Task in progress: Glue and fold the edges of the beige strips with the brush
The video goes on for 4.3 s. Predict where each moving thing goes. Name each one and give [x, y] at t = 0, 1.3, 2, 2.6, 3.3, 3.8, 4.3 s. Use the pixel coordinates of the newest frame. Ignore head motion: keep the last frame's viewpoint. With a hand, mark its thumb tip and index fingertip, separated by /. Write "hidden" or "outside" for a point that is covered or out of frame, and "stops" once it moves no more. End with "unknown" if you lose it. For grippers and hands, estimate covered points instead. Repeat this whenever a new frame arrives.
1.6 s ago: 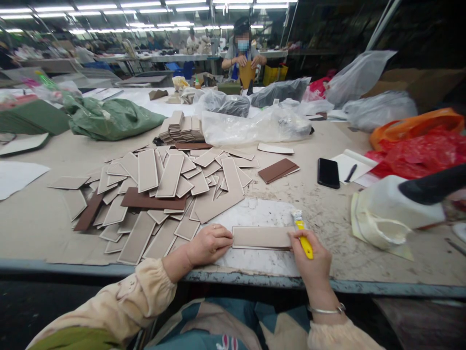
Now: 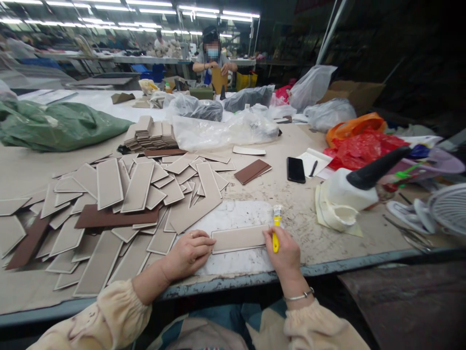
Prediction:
yellow-handled glue brush: [276, 232] [260, 236] [293, 236] [283, 246] [286, 242] [281, 241] [282, 240]
beige strip with pale edging: [239, 239] [232, 238] [240, 241] [240, 262] [175, 165] [141, 184] [141, 184]
left hand: [209, 253]/[214, 255] [213, 249]/[214, 254] [231, 246]/[215, 249] [233, 279]/[227, 272] [173, 179]/[172, 175] [201, 222]/[197, 214] [236, 194]/[232, 183]
right hand: [267, 232]/[268, 235] [250, 246]/[254, 239] [281, 236]/[283, 236] [272, 242]/[277, 249] [276, 242]/[277, 245] [270, 243]/[272, 245] [272, 242]/[273, 245]

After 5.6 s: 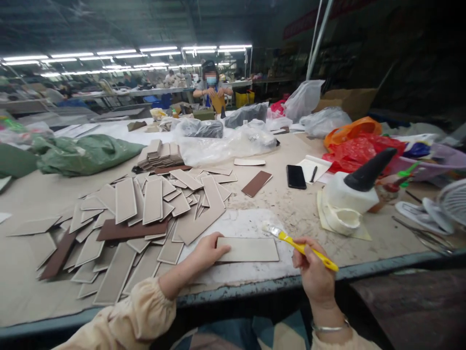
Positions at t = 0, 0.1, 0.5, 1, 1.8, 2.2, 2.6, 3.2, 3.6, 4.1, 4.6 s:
yellow-handled glue brush: [302, 248] [292, 249] [256, 250] [245, 248] [290, 247] [256, 251] [251, 253] [299, 254] [298, 250] [296, 254] [313, 254]
left hand: [229, 247]/[226, 242] [222, 248]/[221, 235] [211, 264]/[220, 262] [214, 264]/[220, 262] [215, 263]/[220, 262] [214, 264]/[220, 263] [214, 264]/[219, 263] [214, 263]/[219, 264] [214, 263]/[219, 264] [214, 263]/[219, 264] [210, 251]/[213, 243]
right hand: [305, 245]/[295, 243] [295, 244]/[286, 244] [255, 244]/[253, 249] [243, 241]/[244, 249] [287, 241]/[289, 248] [256, 245]/[257, 253] [250, 247]/[251, 256] [297, 247]/[300, 255] [294, 244]/[296, 252] [293, 248]/[295, 257] [309, 245]/[308, 248]

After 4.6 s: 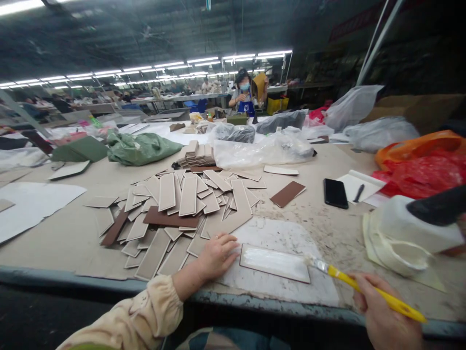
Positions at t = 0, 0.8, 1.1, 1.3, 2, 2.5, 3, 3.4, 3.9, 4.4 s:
yellow-handled glue brush: [360, 287] [338, 262] [325, 263] [325, 268] [325, 267] [325, 269] [323, 268] [321, 266] stops
beige strip with pale edging: [229, 223] [235, 219] [268, 254] [277, 264] [275, 260] stops
left hand: [237, 253]/[240, 247] [228, 229]/[227, 217] [249, 264]/[254, 244] [257, 273]/[262, 251] [240, 263]/[246, 263] stops
right hand: [357, 275]/[352, 278] [333, 268]/[328, 259] [315, 266]/[316, 266] [311, 266]/[321, 275] [309, 263]/[319, 271] [309, 265]/[319, 274] [309, 265]/[317, 273] [308, 265]/[314, 271] stops

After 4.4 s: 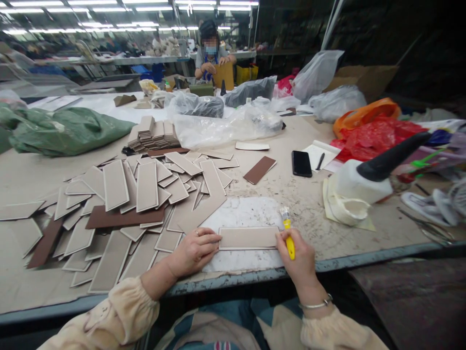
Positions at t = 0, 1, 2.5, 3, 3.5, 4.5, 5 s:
yellow-handled glue brush: [288, 235] [297, 236] [289, 236] [290, 234] [288, 233] [265, 242] [263, 239]
beige strip with pale edging: [248, 238] [250, 238] [249, 238] [249, 237] [248, 238] [243, 238] [239, 238]
left hand: [216, 250]/[220, 250] [215, 250]/[219, 253] [215, 250]/[221, 249] [239, 259]/[247, 247] [269, 280]/[264, 242] [239, 271]/[238, 241] [236, 275]/[231, 240]
right hand: [281, 235]/[282, 240] [285, 237]/[287, 238] [284, 239]/[282, 238] [284, 238]/[283, 238] [283, 237]/[282, 238] [256, 251]/[260, 245] [255, 252]/[260, 244]

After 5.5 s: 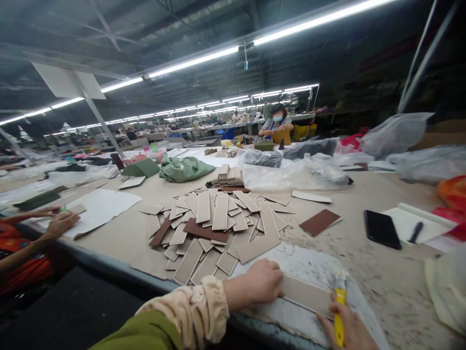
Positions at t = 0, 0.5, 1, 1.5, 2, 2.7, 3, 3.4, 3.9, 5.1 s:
yellow-handled glue brush: [348, 307] [379, 317] [386, 323] [375, 314] [379, 313] [385, 318] [329, 297] [307, 285] [312, 287] [307, 294]
beige strip with pale edging: [304, 295] [294, 287] [232, 195] stops
brown strip with pale backing: [320, 222] [320, 222] [320, 222] [320, 220] [318, 217] [303, 292] [301, 292] [298, 292] [301, 293] [305, 294]
left hand: [284, 298]/[278, 284] [289, 289]/[273, 285] [237, 205]/[234, 205] [314, 236]/[306, 226] [315, 225]/[309, 224] [285, 280]/[275, 284] [266, 280]/[272, 276] [265, 292]/[274, 292] [268, 293]/[272, 295] [269, 293]/[273, 295]

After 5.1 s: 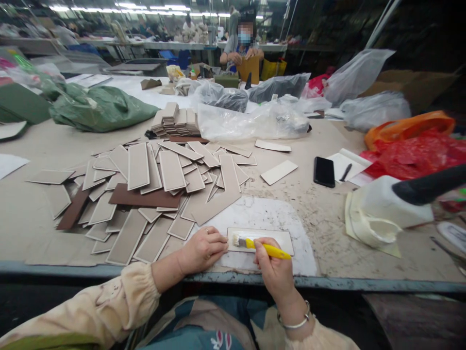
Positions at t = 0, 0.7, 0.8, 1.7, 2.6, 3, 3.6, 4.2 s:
yellow-handled glue brush: [262, 247] [280, 249] [264, 248] [276, 264] [268, 263] [317, 262] [297, 261] [268, 269]
right hand: [259, 245]/[255, 245] [278, 246]/[274, 247] [262, 246]/[258, 247] [271, 262]/[270, 256] [264, 263]/[259, 260] [311, 257]/[309, 254] [285, 257]/[284, 251] [267, 264]/[263, 259]

